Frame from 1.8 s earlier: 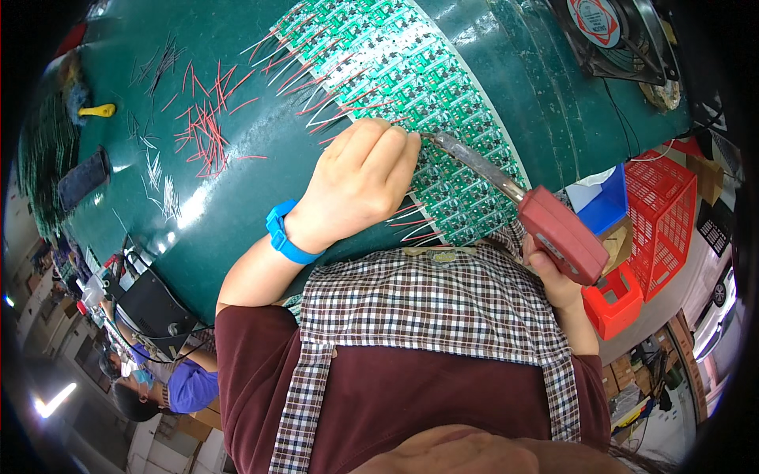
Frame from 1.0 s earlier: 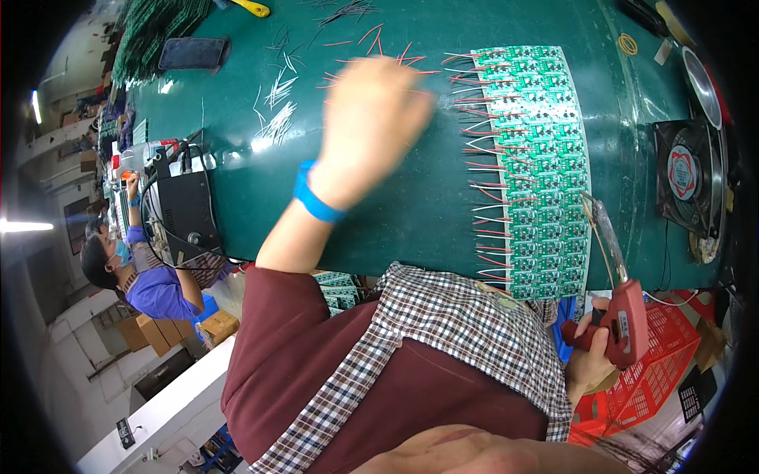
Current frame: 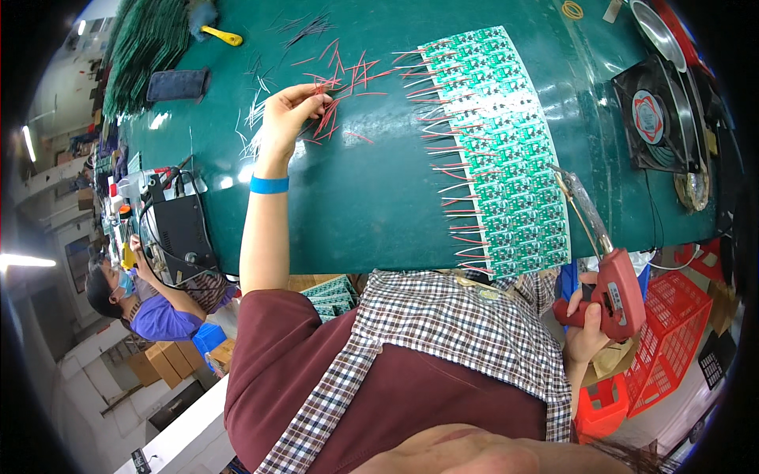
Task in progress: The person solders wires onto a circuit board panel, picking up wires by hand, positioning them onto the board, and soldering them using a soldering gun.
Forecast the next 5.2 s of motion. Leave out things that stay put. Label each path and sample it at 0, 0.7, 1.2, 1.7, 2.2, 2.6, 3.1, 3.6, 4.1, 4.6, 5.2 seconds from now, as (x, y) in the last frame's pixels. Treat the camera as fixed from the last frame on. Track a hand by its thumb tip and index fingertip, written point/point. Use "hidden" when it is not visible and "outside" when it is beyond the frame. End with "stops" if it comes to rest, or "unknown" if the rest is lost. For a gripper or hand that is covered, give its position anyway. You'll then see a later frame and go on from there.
red soldering gun: (617, 292) (631, 291) (576, 248) (605, 301) (582, 303) (580, 305) (588, 306) (587, 307) (578, 309) (589, 310) (577, 316)
bunch of short red wires: (325, 95) (425, 133) (534, 250) (511, 179) hidden hidden hidden hidden hidden hidden hidden
left hand: (320, 96)/(324, 91) (419, 130)/(426, 131) (526, 251)/(527, 257) (487, 182)/(498, 174) (473, 201)/(496, 185) (475, 202)/(500, 187) (476, 201)/(500, 184) (486, 205)/(496, 196) (482, 209)/(503, 197) (481, 209)/(502, 197) (477, 222)/(501, 210)
right hand: (593, 304)/(604, 270) (588, 290)/(609, 262) (563, 257)/(592, 216) (565, 299)/(593, 271) (545, 314)/(569, 273) (541, 320)/(564, 283) (550, 318)/(572, 278) (562, 322)/(573, 280) (542, 323)/(564, 283) (563, 323)/(575, 282) (540, 328)/(561, 289)

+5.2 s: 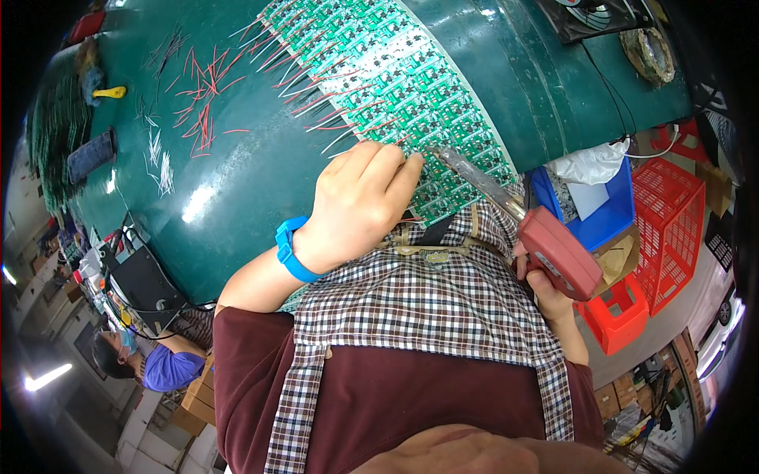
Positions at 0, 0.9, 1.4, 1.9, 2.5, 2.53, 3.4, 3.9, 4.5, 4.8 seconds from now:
red soldering gun: (556, 249) (569, 249) (558, 256) (556, 257) (562, 259) (562, 259) (554, 263) (560, 268) (555, 256) (546, 251)
left hand: (396, 179)/(418, 156) (394, 175)/(418, 153) (401, 191)/(426, 170) (401, 190)/(428, 169) (403, 191)/(428, 171) (403, 191)/(427, 170) (406, 199)/(428, 179) (409, 199)/(431, 180) (406, 197)/(425, 178) (403, 193)/(422, 174)
right hand: (516, 273)/(529, 221) (541, 276)/(544, 223) (527, 284)/(535, 225) (523, 283)/(533, 230) (530, 286)/(541, 227) (531, 286)/(540, 227) (523, 291)/(532, 235) (518, 289)/(535, 249) (520, 284)/(530, 231) (512, 279)/(524, 227)

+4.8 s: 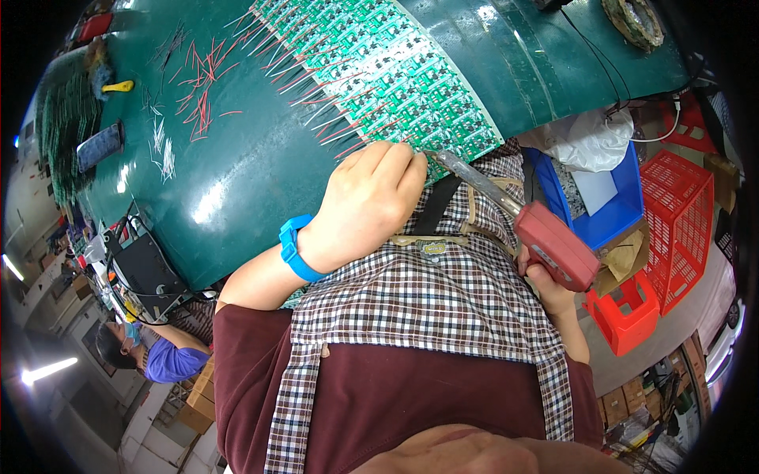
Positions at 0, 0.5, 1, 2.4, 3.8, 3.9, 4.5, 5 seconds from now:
red soldering gun: (553, 242) (680, 195) (695, 211) (560, 259) (618, 189) (609, 164) (614, 157) (632, 186)
bunch of short black wires: (172, 45) (172, 45) (172, 45) (172, 45) (172, 45) (172, 45) (183, 37) (161, 58)
left hand: (403, 178)/(422, 158) (385, 178)/(407, 156) (401, 161)/(416, 144) (405, 187)/(423, 165) (193, 101)/(186, 90) (163, 79)/(154, 69) (178, 50)/(179, 45) (165, 55)/(171, 48)
right hand: (518, 271)/(530, 218) (674, 223)/(669, 177) (678, 215)/(681, 180) (522, 280)/(539, 230) (593, 214)/(590, 175) (585, 187)/(585, 151) (582, 180)/(586, 139) (602, 211)/(597, 171)

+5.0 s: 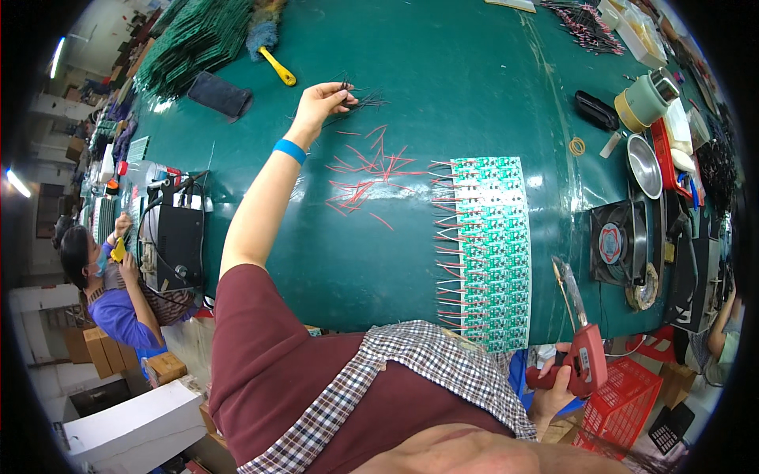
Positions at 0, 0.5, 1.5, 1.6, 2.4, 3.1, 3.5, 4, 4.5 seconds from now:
red soldering gun: (586, 357) (585, 361) (582, 365) (582, 364) (589, 364) (571, 276) (569, 272) (589, 270) (577, 266)
bunch of short black wires: (346, 94) (348, 99) (367, 101) (365, 103) (370, 89) (534, 244) (535, 258) (536, 274) (528, 296)
left hand: (347, 93)/(351, 90) (353, 100)/(356, 90) (372, 103)/(377, 96) (369, 104)/(374, 97) (376, 91)/(375, 76) (542, 250)/(548, 245) (542, 262)/(549, 258) (537, 285)/(540, 284) (533, 298)/(532, 305)
right hand: (568, 365)/(571, 347) (570, 369)/(570, 351) (565, 373)/(573, 352) (564, 372)/(572, 351) (570, 376)/(581, 349) (513, 302)/(593, 255) (521, 290)/(595, 256) (539, 300)/(597, 247) (541, 291)/(588, 241)

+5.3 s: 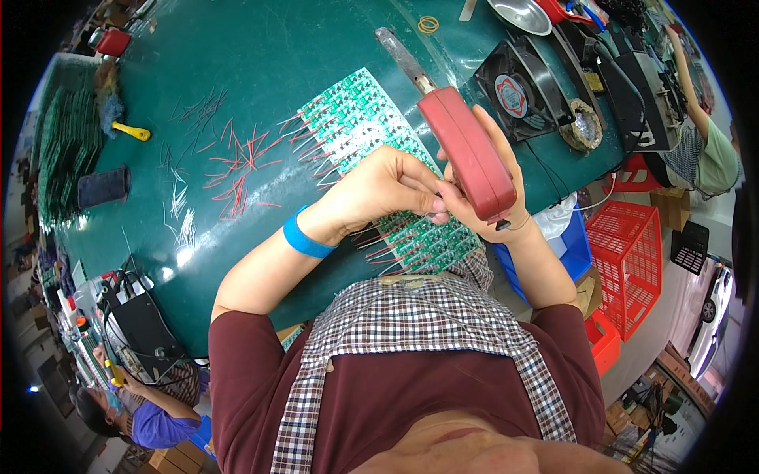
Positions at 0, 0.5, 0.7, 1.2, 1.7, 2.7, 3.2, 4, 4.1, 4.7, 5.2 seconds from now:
red soldering gun: (466, 149) (499, 142) (457, 186) (459, 128) (386, 141) (466, 123) (477, 133) (499, 124) (505, 119) (509, 129) (486, 171)
bunch of short black wires: (439, 193) (426, 187) (417, 188) (431, 180) hidden hidden hidden hidden hidden hidden hidden
left hand: (442, 201)/(448, 197) (423, 199)/(429, 196) (423, 193)/(429, 193) (435, 187)/(436, 183) (409, 161)/(414, 139) (314, 143)/(323, 120) (316, 147)/(327, 122) (327, 159)/(328, 140) (327, 158)/(327, 141) (328, 162)/(335, 143) (323, 170)/(332, 147)
right hand: (444, 188)/(473, 106) (485, 159)/(502, 94) (463, 204)/(450, 144) (439, 192)/(445, 101) (400, 185)/(372, 93) (442, 167)/(441, 145) (451, 179)/(454, 161) (473, 171)/(474, 129) (475, 170)/(480, 126) (478, 175)/(481, 127) (459, 217)/(453, 180)

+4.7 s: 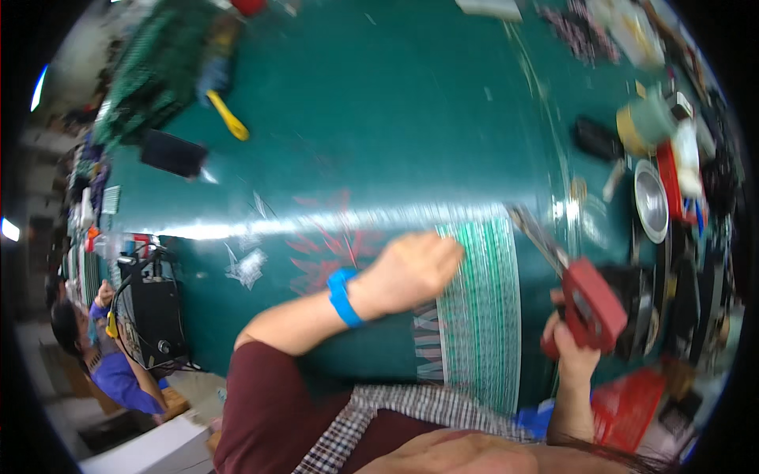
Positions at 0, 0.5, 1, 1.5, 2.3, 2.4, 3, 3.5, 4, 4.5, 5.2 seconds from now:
red soldering gun: (591, 301) (561, 326) (559, 324) (558, 323) (555, 323) (559, 323) (563, 325) (556, 338) (555, 337) (569, 341) (556, 354)
right hand: (556, 330)/(570, 287) (528, 353)/(534, 321) (527, 353)/(530, 329) (527, 351)/(529, 330) (527, 350)/(533, 316) (532, 349)/(534, 315) (537, 352)/(541, 312) (530, 365)/(532, 329) (527, 365)/(526, 347) (545, 364)/(546, 328) (528, 381)/(533, 342)

